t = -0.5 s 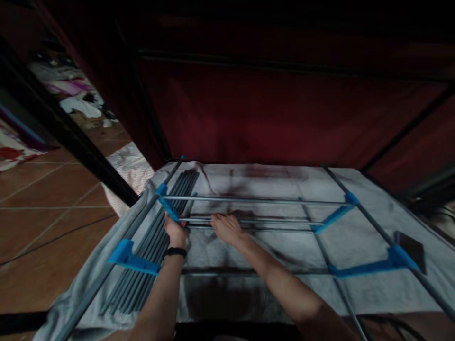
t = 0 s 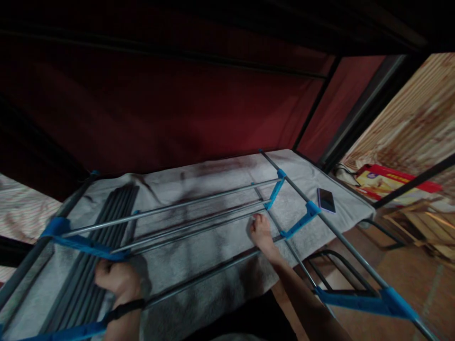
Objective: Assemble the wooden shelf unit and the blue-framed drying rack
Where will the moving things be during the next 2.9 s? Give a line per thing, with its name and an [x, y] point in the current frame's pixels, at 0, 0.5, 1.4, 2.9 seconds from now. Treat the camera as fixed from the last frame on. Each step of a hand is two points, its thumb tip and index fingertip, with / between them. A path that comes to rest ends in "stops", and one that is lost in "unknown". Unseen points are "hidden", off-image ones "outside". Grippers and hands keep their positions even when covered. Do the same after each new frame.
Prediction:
right hand: [255, 225]/[253, 217] [271, 216]/[268, 209] [271, 216]/[267, 209] [268, 217]/[264, 211]

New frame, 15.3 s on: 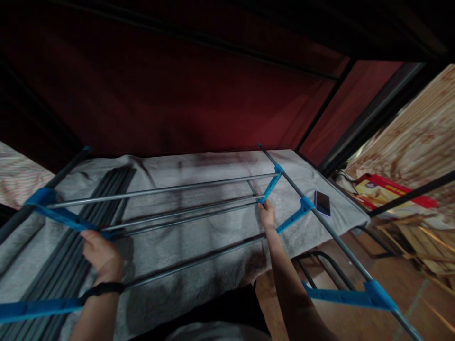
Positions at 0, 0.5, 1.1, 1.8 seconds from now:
left hand: [87, 235]/[103, 238] [103, 229]/[102, 239] [95, 236]/[104, 232] [97, 233]/[111, 234]

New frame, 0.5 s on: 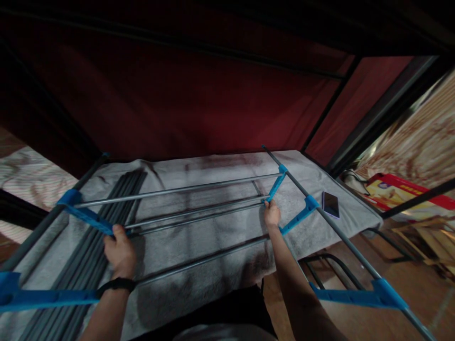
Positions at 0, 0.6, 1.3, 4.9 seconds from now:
left hand: [117, 228]/[117, 237] [110, 234]/[118, 230] [112, 231]/[124, 233] [157, 91]/[159, 98]

